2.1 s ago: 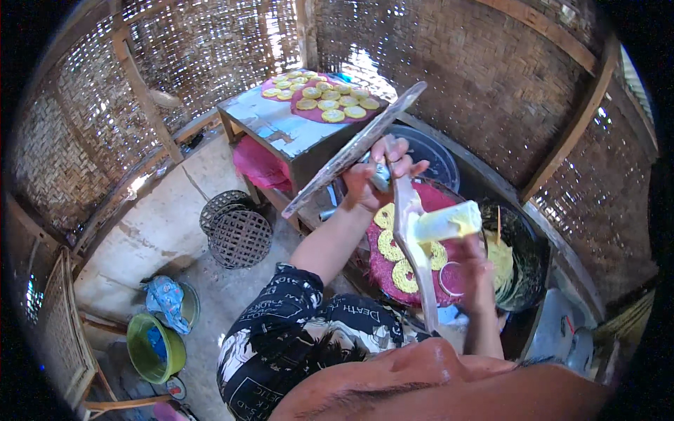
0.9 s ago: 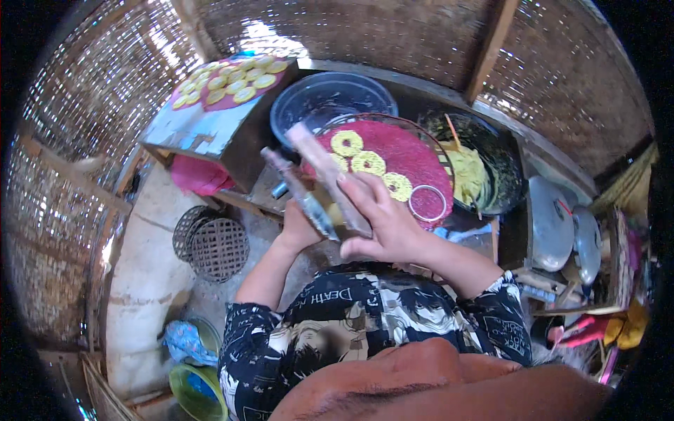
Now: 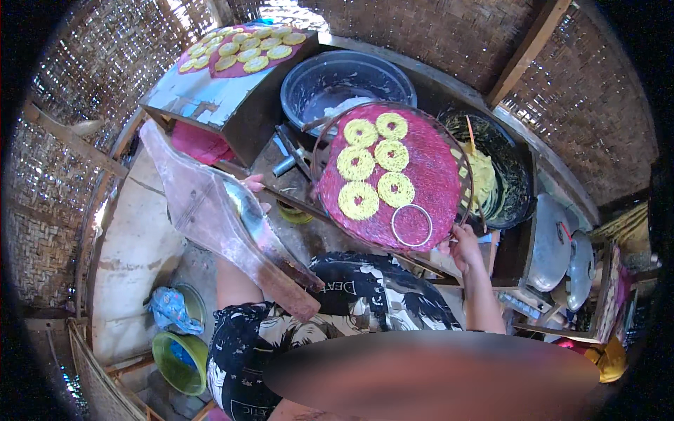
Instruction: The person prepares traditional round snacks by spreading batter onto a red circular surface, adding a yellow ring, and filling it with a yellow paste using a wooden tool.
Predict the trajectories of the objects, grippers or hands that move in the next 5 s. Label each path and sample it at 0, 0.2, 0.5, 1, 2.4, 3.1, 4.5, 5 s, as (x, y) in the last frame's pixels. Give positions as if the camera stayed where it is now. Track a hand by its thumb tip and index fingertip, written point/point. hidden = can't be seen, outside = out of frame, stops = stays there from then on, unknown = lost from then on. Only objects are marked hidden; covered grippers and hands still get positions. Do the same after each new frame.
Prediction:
wooden press handle with metal barrel: (256, 219) (262, 206) (299, 209) (387, 217) (394, 214) hidden (285, 195) (349, 161)
wooden press plunger: (213, 216) (224, 203) (291, 182) (440, 203) (416, 204) (327, 167) (255, 179) (381, 161)
white ring mould: (412, 225) (412, 225) (412, 225) (412, 225) (412, 225) (376, 218) (419, 210) (412, 209)
left hand: (245, 202)/(246, 173) (262, 199)/(262, 168) (295, 207)/(286, 167) (352, 109)/(409, 81) (343, 123)/(368, 145) (330, 158)/(341, 151) (287, 172)/(300, 178) (369, 183)/(365, 154)
right hand: (455, 225)/(453, 224) (431, 247)/(423, 240) (432, 270)/(420, 260) (479, 237)/(417, 251) (448, 230)/(440, 246) (407, 199)/(408, 203) (442, 210)/(447, 214) (428, 218)/(416, 212)

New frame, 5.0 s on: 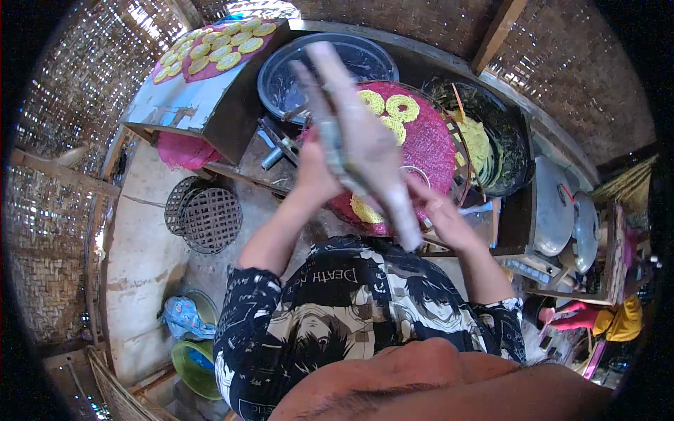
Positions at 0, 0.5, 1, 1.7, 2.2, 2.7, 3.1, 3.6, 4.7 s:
wooden press handle with metal barrel: (332, 147) (420, 171) (400, 172) (405, 187) hidden hidden hidden hidden hidden
wooden press plunger: (365, 142) (448, 163) (418, 164) (423, 181) (403, 120) (252, 172) (235, 179) (236, 182) (227, 180)
round bamboo tray with red mesh: (400, 158) (400, 158) (400, 158) (400, 158) (400, 158) (400, 158) (400, 158) (400, 158) (382, 159)
white ring mould: (414, 181) (414, 181) (414, 181) (414, 181) (414, 181) (404, 189) (406, 186) (417, 166) (391, 179)
left hand: (357, 167)/(348, 137) (362, 72)/(403, 77) (342, 84)/(375, 90) (345, 100)/(369, 113) (396, 139)/(396, 116) (286, 162)/(277, 152) (251, 164)/(260, 152) (242, 169)/(258, 158) (246, 170)/(249, 161)
right hand: (423, 197)/(410, 191) (472, 178)/(449, 209) (450, 180)/(443, 210) (451, 197)/(454, 223) (435, 159)/(425, 176) (424, 182)/(433, 185) (427, 180)/(434, 182) (439, 166)/(444, 170) (466, 202)/(464, 192)

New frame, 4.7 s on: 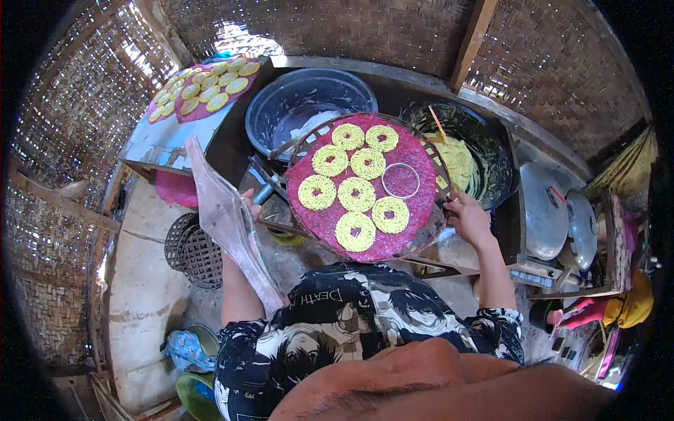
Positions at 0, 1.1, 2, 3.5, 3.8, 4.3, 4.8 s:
wooden press handle with metal barrel: hidden (410, 113) (272, 179) (127, 296) (118, 283) (296, 198) (274, 193)
wooden press plunger: (223, 216) (433, 105) (427, 145) (163, 225) (191, 239) hidden hidden
wooden dough spatula: hidden hidden hidden (437, 170) (462, 160) (389, 168) (354, 177)
left hand: (241, 206)/(243, 197) (389, 123)/(383, 118) (307, 160)/(320, 124) (120, 286)/(123, 266) (123, 274)/(122, 258) (307, 202)/(297, 165) (277, 189)/(269, 174)
right hand: (452, 219)/(449, 210) (420, 98)/(441, 45) (497, 146)/(514, 146) (446, 174)/(448, 175) (468, 164)/(471, 176) (421, 170)/(401, 163) (349, 187)/(326, 173)

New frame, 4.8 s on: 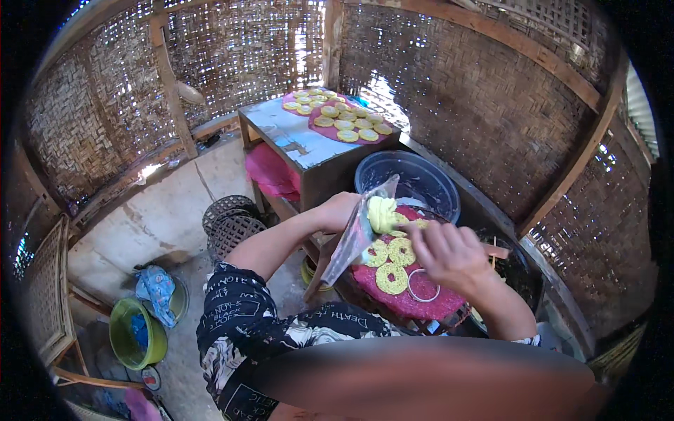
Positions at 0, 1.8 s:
wooden press handle with metal barrel: (363, 226) (347, 218)
wooden dough spatula: (442, 237) (414, 224)
left hand: (369, 224)/(367, 212) (350, 212)/(344, 199)
right hand: (435, 242)/(429, 224) (396, 225)/(391, 210)

